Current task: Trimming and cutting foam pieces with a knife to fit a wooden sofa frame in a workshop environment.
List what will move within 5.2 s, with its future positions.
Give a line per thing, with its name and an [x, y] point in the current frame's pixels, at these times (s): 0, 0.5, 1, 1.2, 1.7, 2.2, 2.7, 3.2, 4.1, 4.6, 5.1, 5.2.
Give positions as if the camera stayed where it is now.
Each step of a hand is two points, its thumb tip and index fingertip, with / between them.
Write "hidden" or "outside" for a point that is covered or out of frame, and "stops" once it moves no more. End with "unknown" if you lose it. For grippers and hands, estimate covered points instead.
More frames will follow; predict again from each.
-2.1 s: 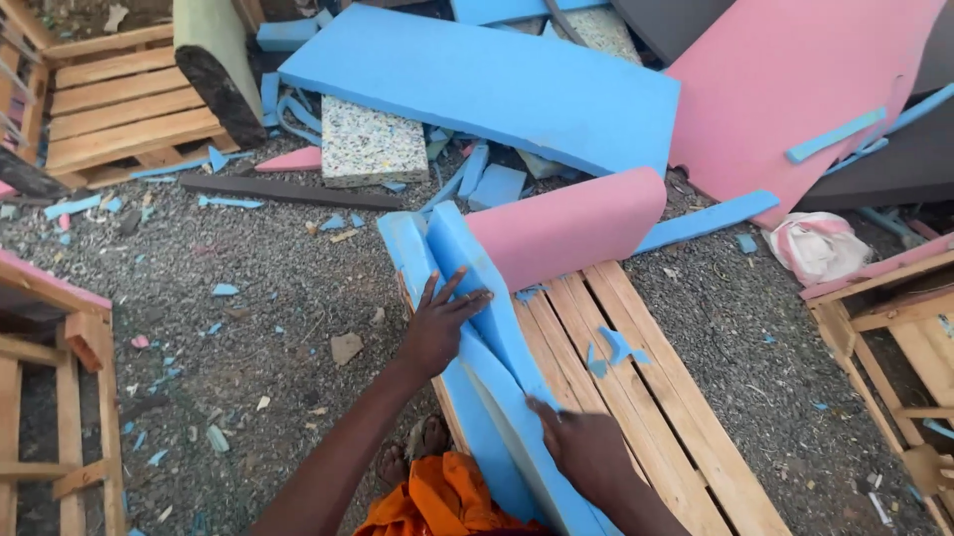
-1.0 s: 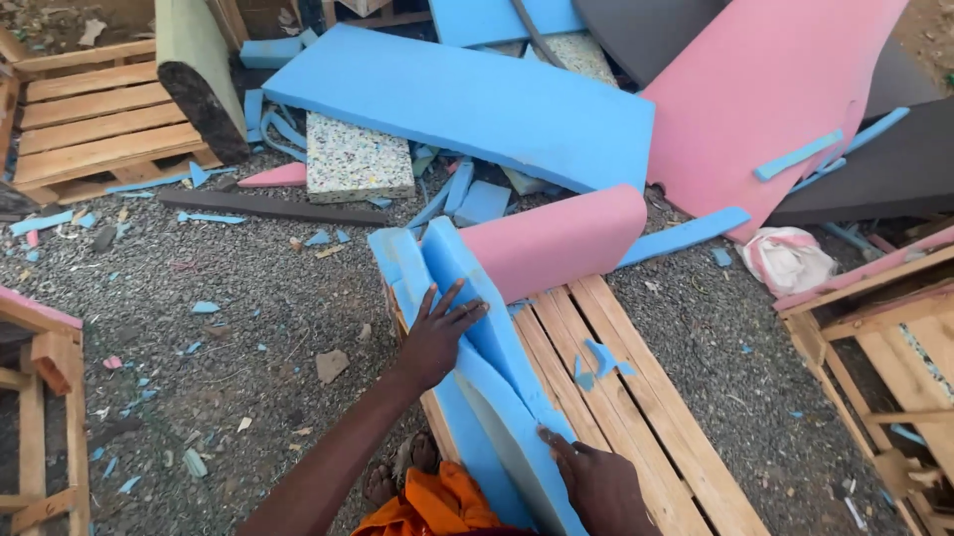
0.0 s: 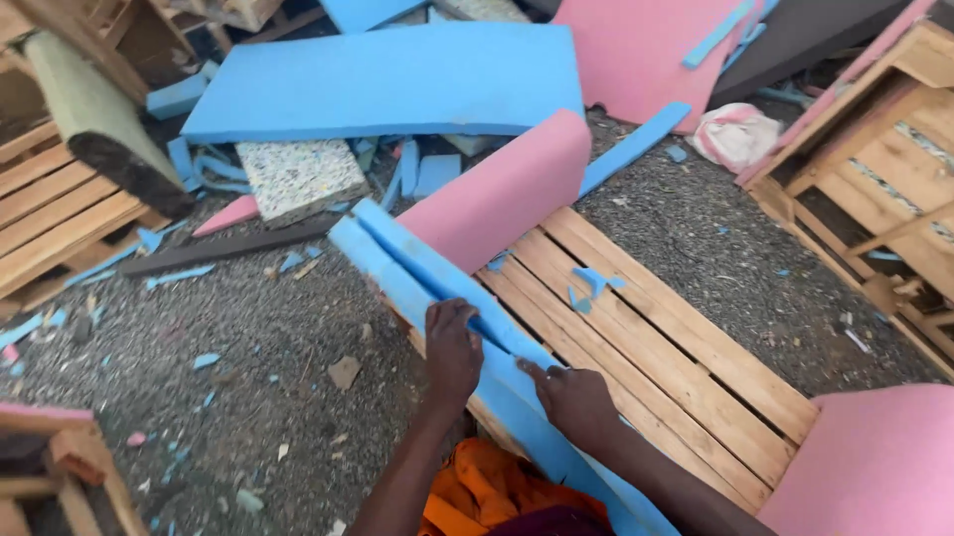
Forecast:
thick blue foam slab with a glued-on end: [484, 350] [509, 362] [504, 347] [507, 356] [505, 346] [519, 344] [508, 346] [511, 354] [528, 367] [519, 353] [526, 338] [523, 342]
long thin knife: [504, 351] [535, 373] [544, 364] [542, 370] [548, 370] [560, 361] [565, 380] [551, 376] [562, 398] [566, 401] [583, 395] [603, 413]
left hand: [468, 333]/[477, 315] [473, 331]/[495, 311] [475, 331]/[498, 307] [470, 329]/[494, 308] [473, 330]/[498, 303] [491, 324]/[511, 294] [472, 332]/[501, 295] [463, 348]/[500, 300] [516, 328]/[515, 324] [538, 375]/[546, 358] [536, 366]/[557, 346] [537, 367]/[557, 348]
right hand: [536, 383]/[518, 359] [570, 396]/[545, 370] [577, 390]/[553, 368] [576, 399]/[553, 374] [576, 392]/[554, 369] [594, 384]/[572, 366] [596, 398]/[573, 380] [586, 402]/[566, 381] [593, 425]/[573, 401] [599, 430]/[579, 403] [618, 428]/[596, 402] [635, 442]/[613, 415]

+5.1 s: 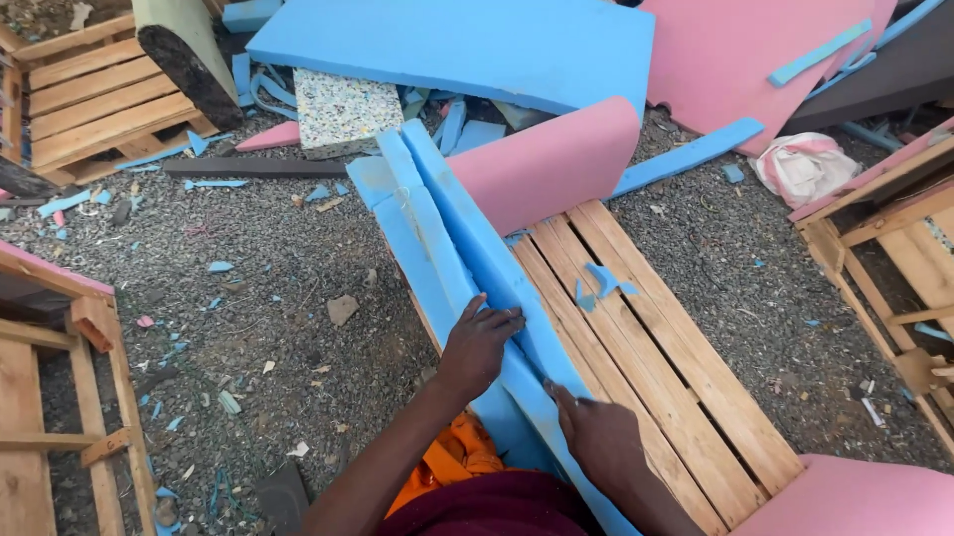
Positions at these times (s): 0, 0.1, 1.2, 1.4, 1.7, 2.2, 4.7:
thick blue foam slab with a glued-on end: [495, 305] [491, 309] [513, 313] [505, 315] [509, 316] [511, 319] [502, 285]
long thin knife: [538, 375] [552, 397] [554, 408] [567, 425] [580, 430] [572, 419] [712, 232]
left hand: [498, 335]/[524, 320] [499, 336]/[524, 322] [518, 358]/[538, 348] [510, 357]/[535, 345] [512, 360]/[543, 344] [504, 358]/[542, 339] [466, 335]/[441, 334]
right hand: [563, 415]/[549, 385] [575, 432]/[562, 401] [580, 456]/[562, 419] [587, 464]/[572, 429] [604, 474]/[591, 441] [589, 456]/[578, 427] [678, 313]/[665, 340]

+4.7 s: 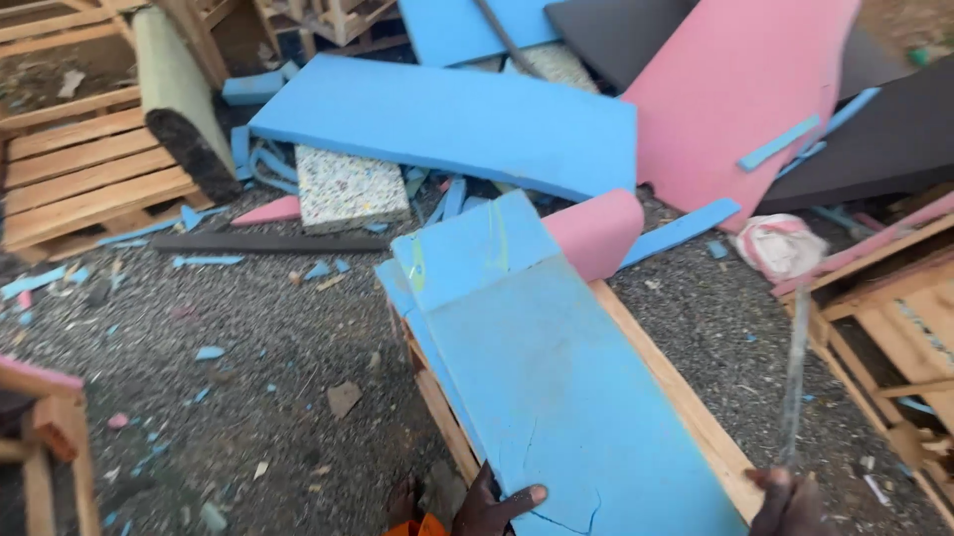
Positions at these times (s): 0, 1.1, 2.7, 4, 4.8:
thick blue foam slab with a glued-on end: [559, 409] [537, 412] [472, 391] [475, 394] [479, 399]
long thin knife: [794, 380] [598, 384] [565, 358] [407, 267] [404, 268]
left hand: [533, 475]/[490, 460] [423, 487]/[425, 458] [392, 256]/[392, 259] [397, 266]/[388, 267] [394, 267]/[385, 268]
right hand: [773, 468]/[756, 491] [588, 491]/[641, 497] [511, 467]/[511, 452] [440, 303]/[451, 296] [443, 312]/[425, 284]

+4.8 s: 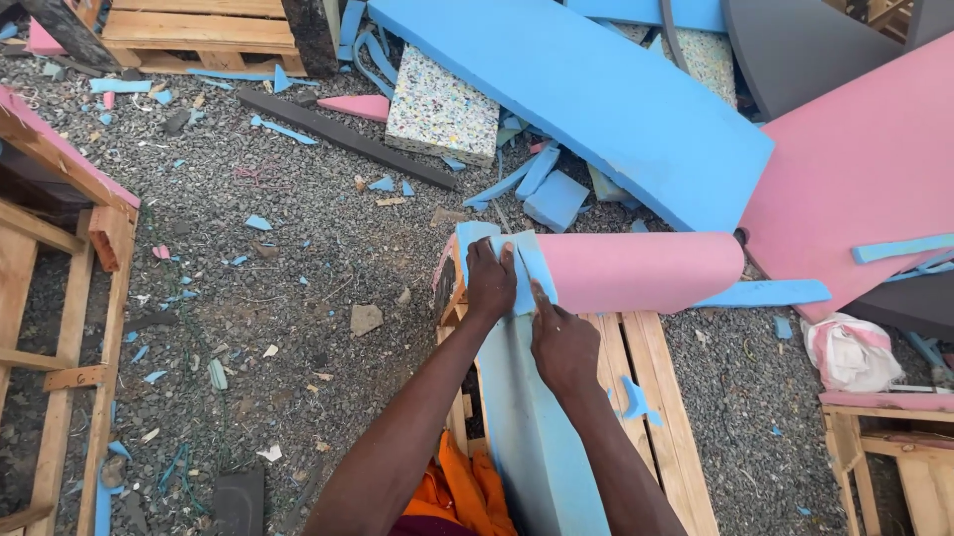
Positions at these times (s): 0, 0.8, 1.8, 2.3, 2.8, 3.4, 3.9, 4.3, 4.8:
thick blue foam slab with a glued-on end: [537, 417] [530, 414] [532, 434] [535, 429] [540, 437] [552, 465] [542, 495] [544, 497] [552, 502]
long thin knife: [519, 256] [546, 329] [542, 344] [554, 390] [556, 398] [569, 436] [542, 428] [555, 439] [581, 511]
left hand: [505, 246]/[491, 240] [505, 244]/[496, 227] [523, 314]/[540, 298] [514, 317]/[541, 299] [516, 314]/[541, 298] [559, 401]/[568, 394] [542, 422]/[548, 414] [541, 425]/[560, 415] [539, 426]/[565, 420]
right hand: [541, 319]/[534, 282] [556, 382]/[551, 341] [557, 400]/[550, 359] [570, 455]/[564, 407] [566, 442]/[561, 401] [582, 494]/[575, 448] [555, 479]/[545, 442] [571, 489]/[561, 449] outside/[586, 517]

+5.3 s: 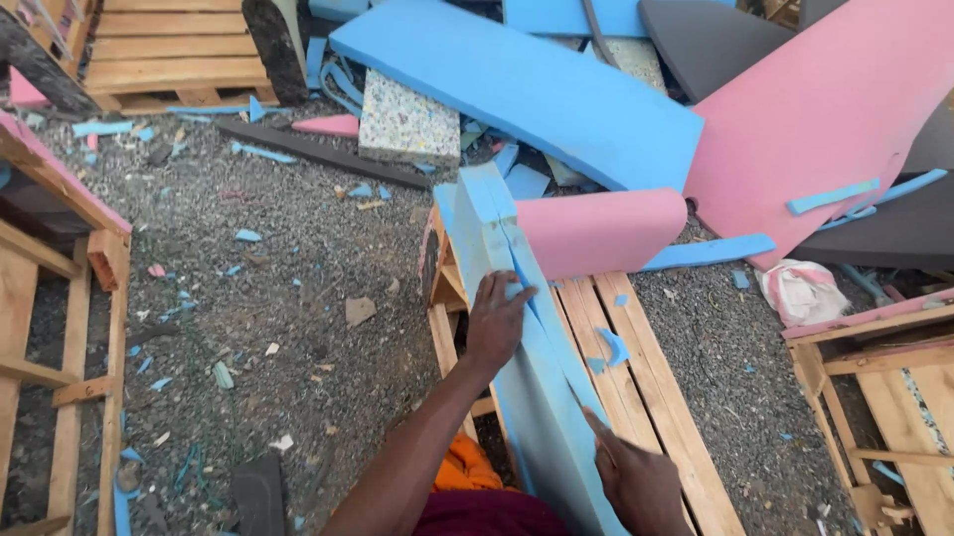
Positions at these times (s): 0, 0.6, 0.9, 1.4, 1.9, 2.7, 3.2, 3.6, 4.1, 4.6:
thick blue foam slab with a glued-on end: [534, 350] [526, 355] [525, 366] [541, 393] [547, 396] [558, 406] [563, 425] [548, 446] [557, 445] [578, 465]
long thin knife: [577, 398] [582, 417] [565, 421] [562, 410] [593, 453] [621, 496] [631, 511] [613, 521] [615, 502] outside
left hand: [518, 297]/[535, 285] [521, 299]/[522, 283] [554, 381]/[548, 370] [549, 386]/[559, 371] [549, 379]/[567, 365] [546, 378]/[573, 364] [589, 406]/[596, 389] [604, 493]/[601, 473] [601, 481]/[610, 463] [605, 481]/[617, 466]
right hand: [600, 447]/[588, 409] [606, 473]/[594, 427] [586, 470]/[572, 427] [583, 461]/[570, 421] [619, 516]/[608, 469] outside/[627, 500] outside/[642, 517] outside/[621, 532] outside/[627, 523] outside

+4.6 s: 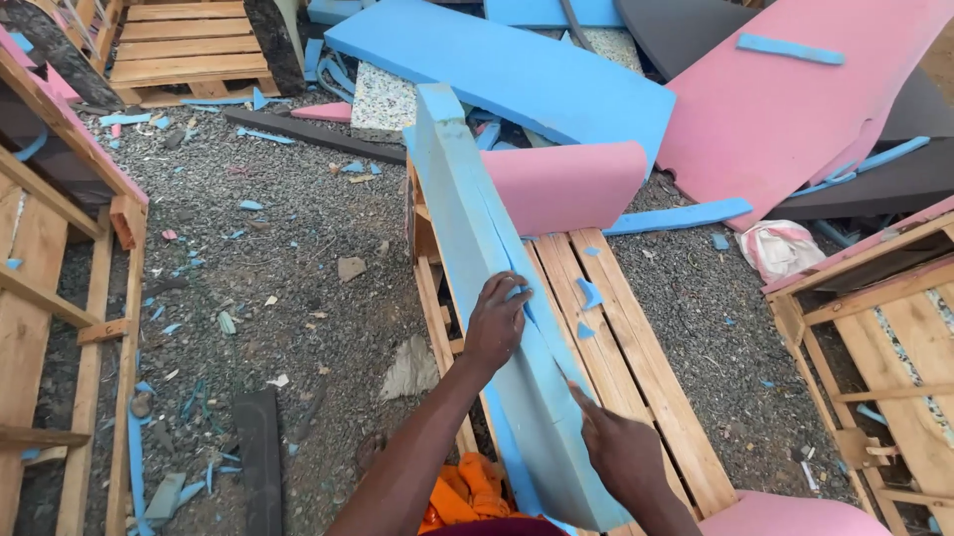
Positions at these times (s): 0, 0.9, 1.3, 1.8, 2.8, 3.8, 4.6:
thick blue foam slab with a glued-on end: [499, 290] [499, 296] [501, 305] [506, 303] [516, 308] [517, 309] [510, 306]
long thin knife: [563, 374] [586, 421] [575, 421] [578, 433] [571, 451] [575, 476] [688, 419]
left hand: [522, 302]/[532, 288] [518, 297]/[530, 283] [546, 347]/[540, 334] [534, 356]/[555, 337] [513, 356]/[556, 336] [502, 356]/[553, 334] [513, 359]/[554, 333]
right hand: [587, 424]/[571, 384] [613, 470]/[597, 430] [599, 468]/[585, 430] [602, 482]/[587, 438] [591, 506]/[578, 457] [592, 527]/[578, 477] [762, 484]/[753, 430]

